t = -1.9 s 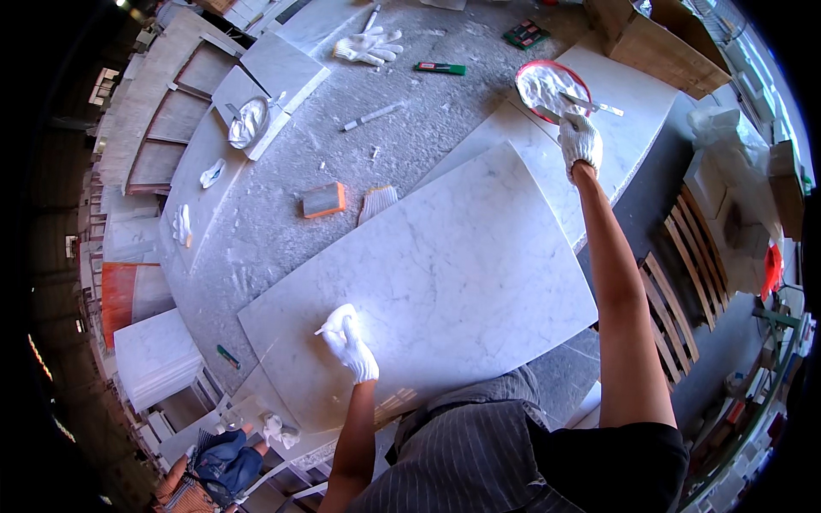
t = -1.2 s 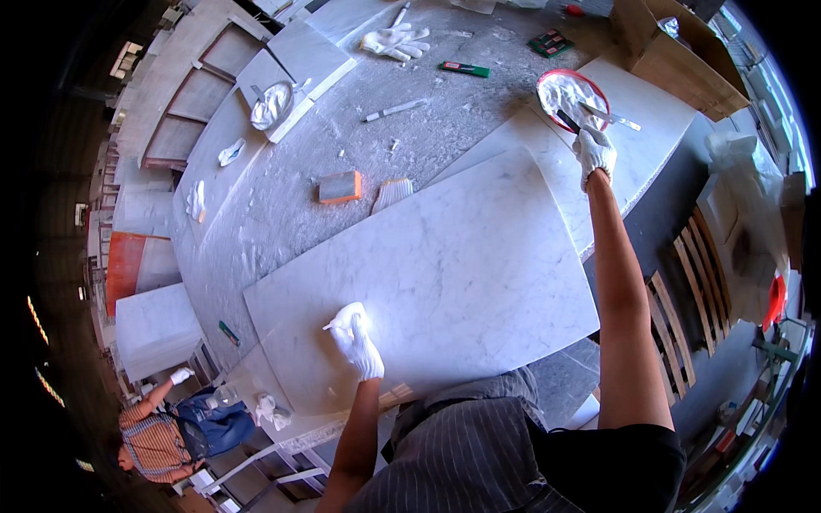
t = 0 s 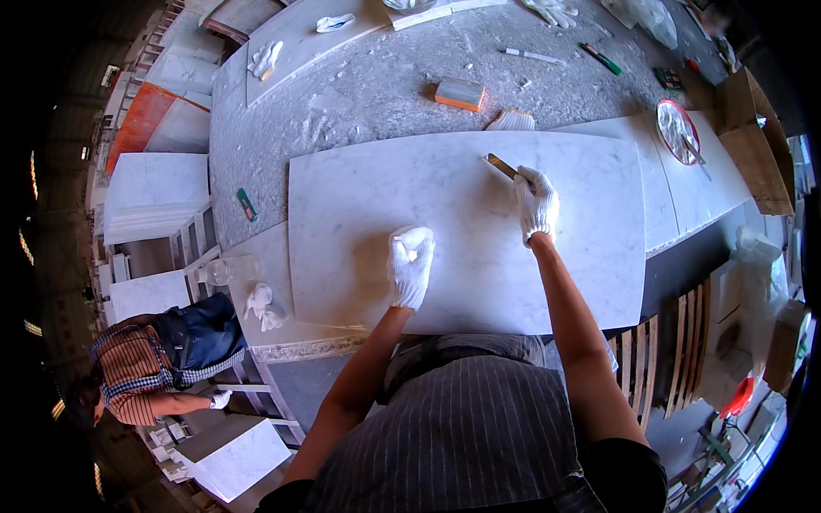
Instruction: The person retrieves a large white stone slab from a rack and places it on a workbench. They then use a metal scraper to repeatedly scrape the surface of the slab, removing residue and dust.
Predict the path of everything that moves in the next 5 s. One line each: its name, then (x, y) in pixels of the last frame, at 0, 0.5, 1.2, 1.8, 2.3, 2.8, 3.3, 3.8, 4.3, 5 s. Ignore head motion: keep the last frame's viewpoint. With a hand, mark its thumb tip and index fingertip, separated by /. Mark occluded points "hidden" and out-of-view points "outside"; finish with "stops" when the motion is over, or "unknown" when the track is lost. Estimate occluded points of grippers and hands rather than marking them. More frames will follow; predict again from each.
metal scraper blade: (503, 167) (517, 168) (504, 175) (484, 164) (487, 156) (479, 164) (510, 148) (674, 151) (662, 143) (650, 144)
left hand: (431, 243)/(417, 234) (431, 241)/(415, 232) (432, 240)/(416, 232) (430, 239)/(416, 232) (431, 239)/(416, 232) (430, 237)/(415, 232) (430, 238)/(412, 231) (419, 238)/(398, 229) stops
right hand: (520, 180)/(519, 173) (529, 189)/(531, 179) (514, 193)/(513, 196) (502, 187)/(497, 165) (512, 186)/(499, 159) (505, 195)/(492, 166) (533, 169)/(522, 147) (680, 165)/(681, 157) (669, 151)/(670, 147) (658, 161)/(655, 151)

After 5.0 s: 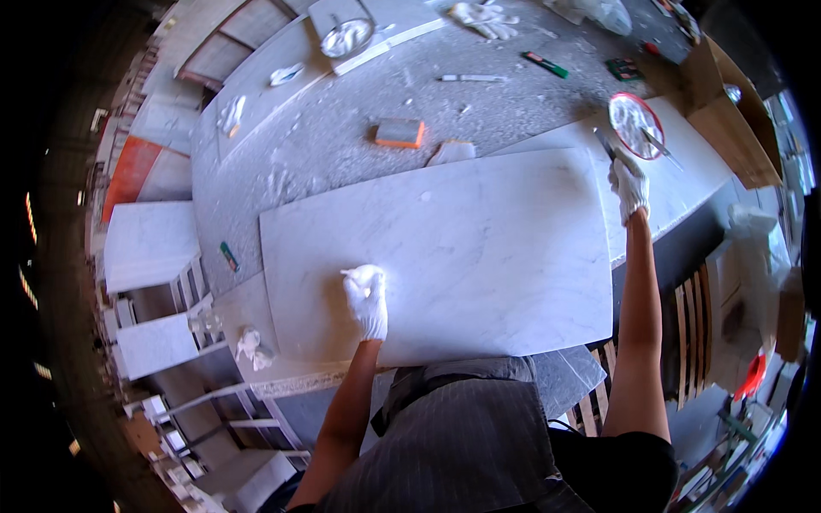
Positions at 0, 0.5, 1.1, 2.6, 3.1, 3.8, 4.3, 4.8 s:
metal scraper blade: (605, 145) (455, 194) (388, 191) (540, 201) (593, 178) (545, 215) (529, 217) (526, 225)
small white squeeze bottle: (362, 277) (366, 276) (367, 276) (357, 161) stops
left hand: (378, 275)/(362, 271) (384, 274)/(366, 274) (385, 275)/(370, 274) (420, 348)/(431, 321) (425, 348)/(434, 319) (436, 379)/(451, 348) (446, 412)/(470, 382) (458, 430)/(487, 397)
right hand: (617, 161)/(613, 151) (471, 206)/(468, 193) (425, 193)/(415, 182) (584, 234)/(576, 221) (625, 228)/(617, 212) (582, 247)/(575, 231) (572, 247)/(560, 241) (565, 251)/(554, 243)

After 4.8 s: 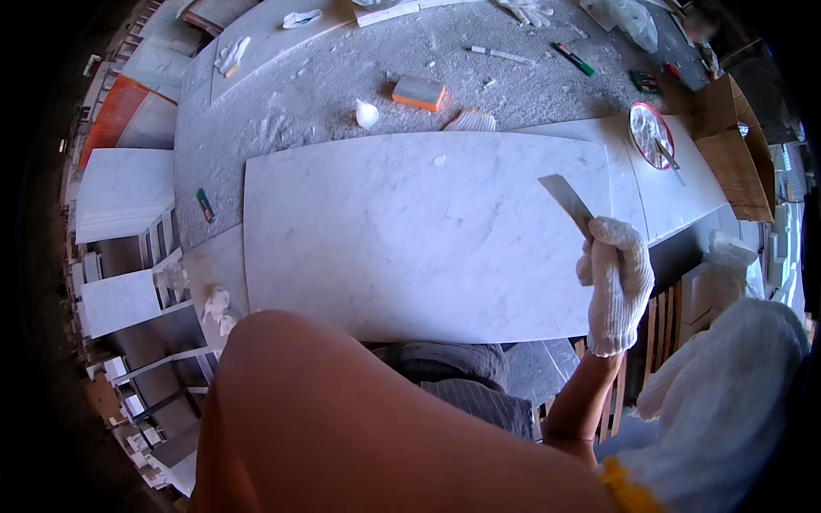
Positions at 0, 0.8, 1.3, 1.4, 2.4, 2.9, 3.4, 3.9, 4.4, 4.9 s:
metal scraper blade: (567, 204) (590, 207) (542, 178) (525, 184) (447, 167) (444, 165) (439, 173) (450, 163) (450, 159) (444, 164)
left hand: (485, 424)/(513, 386) (476, 395)/(533, 331) (394, 335)/(483, 190) (373, 327)/(432, 123) (374, 244)/(369, 224) (373, 244)/(369, 225) (373, 243)/(367, 223) (373, 241)/(368, 224) (372, 243)/(367, 225) (370, 222)/(355, 199)
right hand: (603, 237)/(594, 226) (613, 239)/(608, 226) (546, 213)/(551, 187) (534, 217)/(528, 204) (459, 191)/(458, 169) (463, 193)/(454, 167) (461, 196)/(450, 174) (465, 187)/(462, 165) (459, 187)/(457, 164) (452, 195)/(451, 170)

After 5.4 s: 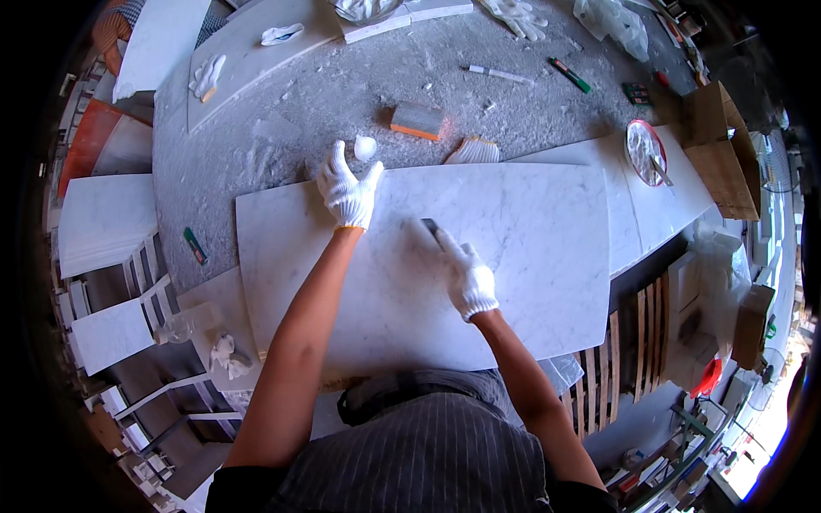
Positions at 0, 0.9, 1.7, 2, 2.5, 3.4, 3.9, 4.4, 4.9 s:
metal scraper blade: (432, 230) (511, 200) stops
small white squeeze bottle: (364, 149) (412, 198) (426, 193) (426, 193) (426, 193) (427, 194) stops
left hand: (377, 167)/(339, 143) (404, 203)/(404, 187) (410, 200)/(419, 185) (412, 201)/(419, 186) (412, 201)/(420, 186) (412, 203)/(421, 189) (415, 202)/(421, 190) (414, 205)/(420, 193) (410, 209)/(419, 197)
right hand: (449, 260)/(441, 233) (510, 231)/(518, 206) (508, 230)/(515, 208) unknown

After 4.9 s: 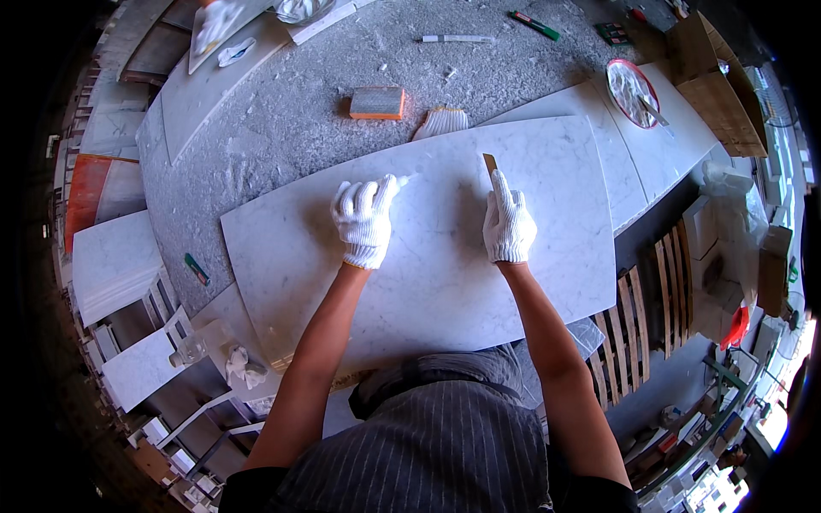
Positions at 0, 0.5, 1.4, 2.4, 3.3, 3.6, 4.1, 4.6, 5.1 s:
metal scraper blade: (490, 165) (490, 165) (490, 165) (494, 166) (496, 167) (488, 173) (627, 130) (616, 106) (614, 104)
small white squeeze bottle: (395, 183) (394, 185) (391, 188) (392, 190) (338, 141) (329, 164) (360, 263) (386, 280) (391, 283)
left hand: (385, 194)/(391, 181) (384, 195)/(390, 181) (381, 198)/(387, 184) (387, 198)/(388, 186) (352, 141)/(335, 141) (345, 166)/(324, 162) (378, 270)/(355, 247) (409, 288)/(385, 266) (412, 290)/(388, 270)
right hand: (494, 199)/(495, 175) (495, 199)/(495, 175) (495, 199)/(495, 175) (496, 197)/(498, 173) (504, 198)/(506, 174) (500, 198)/(505, 175) (626, 153)/(629, 141) (623, 117)/(621, 110) (622, 118)/(616, 108)

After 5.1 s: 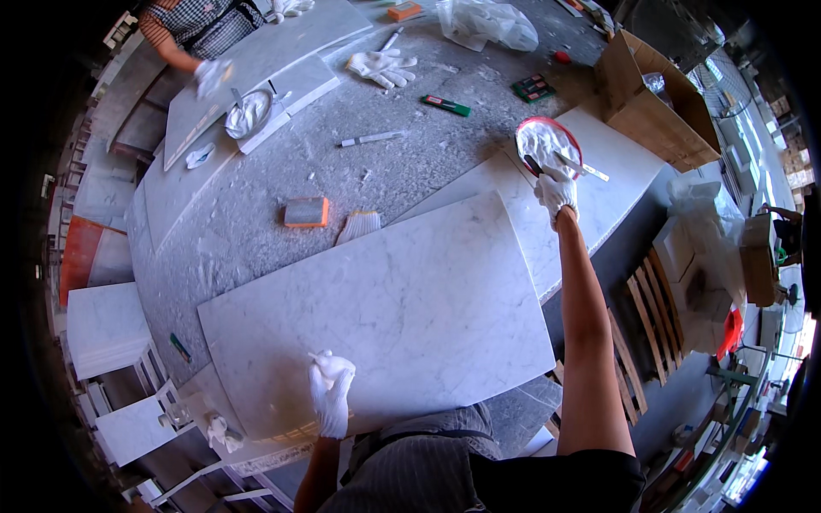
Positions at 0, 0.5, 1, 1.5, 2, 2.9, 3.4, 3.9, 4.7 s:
metal scraper blade: (534, 165) (519, 168) (322, 313) (260, 318) (255, 318) (261, 338) (250, 322) (251, 327) (248, 318)
small white squeeze bottle: (330, 366) (328, 377) (300, 394) (272, 404) (271, 392) (240, 372) stops
left hand: (347, 371)/(328, 354) (345, 379)/(330, 366) (313, 395)/(304, 386) (281, 404)/(274, 398) (280, 394)/(270, 387) (246, 368)/(240, 367) stops
right hand: (542, 177)/(537, 168) (527, 182)/(522, 173) (337, 319)/(335, 307) (269, 324)/(270, 313) (265, 325)/(262, 313) (271, 348)/(266, 331) (263, 333)/(255, 319) stops

